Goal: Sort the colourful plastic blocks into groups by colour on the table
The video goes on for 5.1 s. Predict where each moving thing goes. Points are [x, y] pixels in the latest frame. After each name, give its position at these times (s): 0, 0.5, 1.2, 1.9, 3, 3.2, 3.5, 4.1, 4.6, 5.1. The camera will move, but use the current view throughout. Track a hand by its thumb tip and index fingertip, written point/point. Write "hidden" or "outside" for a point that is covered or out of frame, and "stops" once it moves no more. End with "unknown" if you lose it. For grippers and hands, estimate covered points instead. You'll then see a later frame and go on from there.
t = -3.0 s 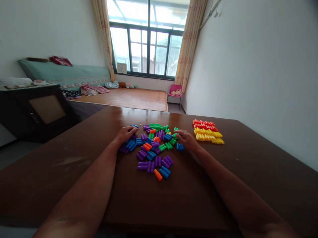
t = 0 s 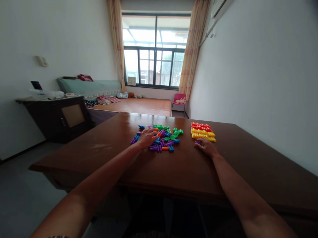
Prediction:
purple plastic block: [198, 141] [192, 139] stops
purple plastic block: hidden hidden [205, 134] [201, 142] [198, 141] stops
purple plastic block: [160, 149] [160, 149] [160, 149] [160, 149] [201, 142] [206, 141] [204, 143] hidden hidden [202, 141]
left hand: [157, 136]/[159, 134] [139, 131]/[141, 133] [138, 130]/[139, 132] [139, 130]/[140, 133] [139, 131]/[141, 134] [140, 132]/[141, 134] [141, 133]/[141, 135] [142, 135]/[142, 136] [146, 134]/[146, 134] [145, 138]/[147, 136]
right hand: [196, 144]/[197, 140] [178, 142]/[176, 140] [203, 136]/[201, 133] [200, 145]/[199, 141] [194, 133]/[197, 133] [205, 142]/[209, 143] [204, 140]/[207, 144] [194, 144]/[198, 140] [192, 136]/[195, 135] [163, 142]/[161, 140]

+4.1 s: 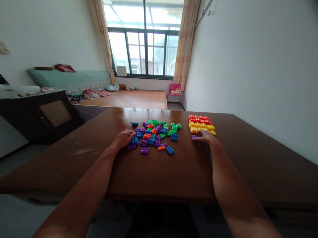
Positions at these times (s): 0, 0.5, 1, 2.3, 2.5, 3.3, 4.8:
purple plastic block: [144, 143] [144, 143] [144, 143] [187, 125] [195, 131] [200, 136] [208, 136]
right hand: [193, 139]/[197, 135] [191, 131]/[194, 130] [160, 141]/[157, 140] [184, 129]/[184, 125] [193, 132]/[196, 130] [200, 138]/[201, 134] [210, 138]/[206, 133]

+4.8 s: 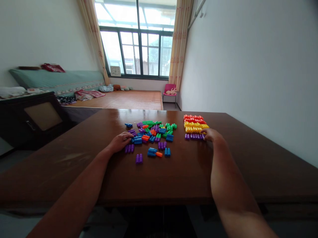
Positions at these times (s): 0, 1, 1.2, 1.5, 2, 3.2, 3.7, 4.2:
purple three-peg block: [129, 149] [139, 147] [143, 149] [169, 130] [191, 136] stops
purple two-peg block: [139, 159] [139, 159] [139, 159] [139, 159] [139, 159] [153, 142] [197, 134] [196, 136]
left hand: [133, 139]/[135, 137] [137, 153]/[143, 142] [140, 153]/[148, 143] [137, 141]/[142, 135] [138, 140]/[141, 136] [147, 150]/[149, 142] [143, 144]/[145, 142] [139, 137]/[140, 136]
right hand: [205, 137]/[201, 132] [151, 149]/[145, 141] [143, 155]/[139, 150] [171, 129]/[170, 128] [191, 131]/[192, 131] [156, 141]/[159, 141] [197, 131]/[200, 132] [196, 129]/[200, 132]

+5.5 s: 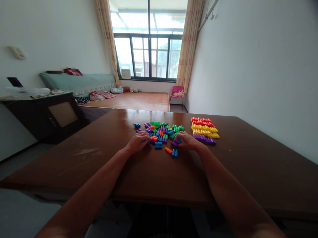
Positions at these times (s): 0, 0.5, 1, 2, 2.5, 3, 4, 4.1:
purple three-peg block: [175, 143] [175, 143] [211, 136] [210, 140] [210, 140] [210, 140] [210, 140] hidden
purple plastic block: hidden hidden hidden hidden hidden [158, 141] [211, 141] [217, 141]
left hand: [149, 140]/[152, 141] [148, 139]/[151, 140] [148, 139]/[150, 139] [153, 144]/[155, 140] [153, 143]/[154, 141] [157, 144]/[161, 136] [140, 133]/[141, 128] [140, 132]/[141, 128]
right hand: [178, 145]/[175, 141] [174, 146]/[171, 143] [209, 134]/[211, 135] [182, 131]/[180, 131] [168, 139]/[166, 139] [161, 142]/[159, 139] [208, 127]/[208, 126] [188, 129]/[186, 127]

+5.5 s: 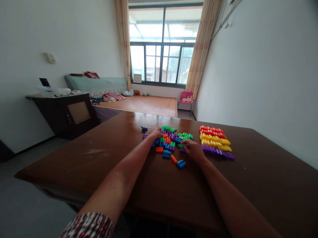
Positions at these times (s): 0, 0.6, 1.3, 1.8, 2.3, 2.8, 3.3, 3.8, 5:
purple three-peg block: hidden hidden [188, 138] [207, 157] stops
purple plastic block: hidden hidden hidden hidden hidden hidden hidden [170, 141] [217, 159]
left hand: [162, 136]/[161, 131] [164, 136]/[163, 134] [181, 147]/[182, 142] [181, 162]/[184, 163] [170, 144]/[171, 145] [167, 140]/[169, 138] [171, 149]/[173, 140] [169, 144]/[174, 140] [171, 142]/[174, 141]
right hand: [183, 145]/[181, 144] [184, 144]/[181, 144] [191, 139]/[190, 136] [209, 157]/[208, 154] [198, 152]/[199, 152] [184, 146]/[182, 142] [182, 146]/[179, 144] [181, 146]/[179, 143] [210, 148]/[214, 153]

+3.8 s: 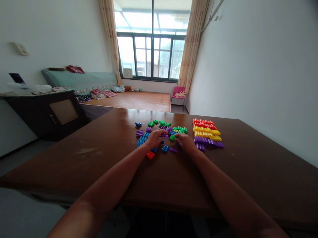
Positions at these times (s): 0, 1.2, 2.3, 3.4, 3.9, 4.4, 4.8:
purple plastic block: [164, 135] [209, 149] stops
purple plastic block: hidden hidden [170, 133] [218, 152] [215, 151] [212, 150] [210, 150]
purple plastic block: hidden hidden hidden [170, 130] [170, 130] [192, 135] [214, 139]
left hand: [164, 138]/[168, 134] [166, 136]/[168, 134] [166, 136]/[170, 129] [166, 136]/[169, 133] [143, 127]/[146, 124] [142, 130]/[144, 129] [142, 129]/[144, 128]
right hand: [175, 139]/[173, 137] [202, 139]/[206, 143] [177, 136]/[175, 133] [217, 151]/[219, 151] [190, 138]/[189, 137] unknown

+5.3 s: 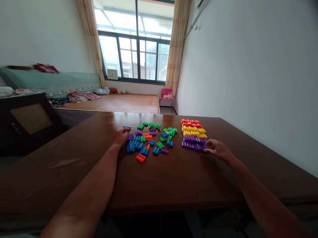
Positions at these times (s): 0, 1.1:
purple plastic block: [153, 130] [146, 129]
left hand: [127, 132]/[130, 130] [132, 140]/[134, 134]
right hand: [205, 150]/[206, 147] [145, 132]/[143, 127]

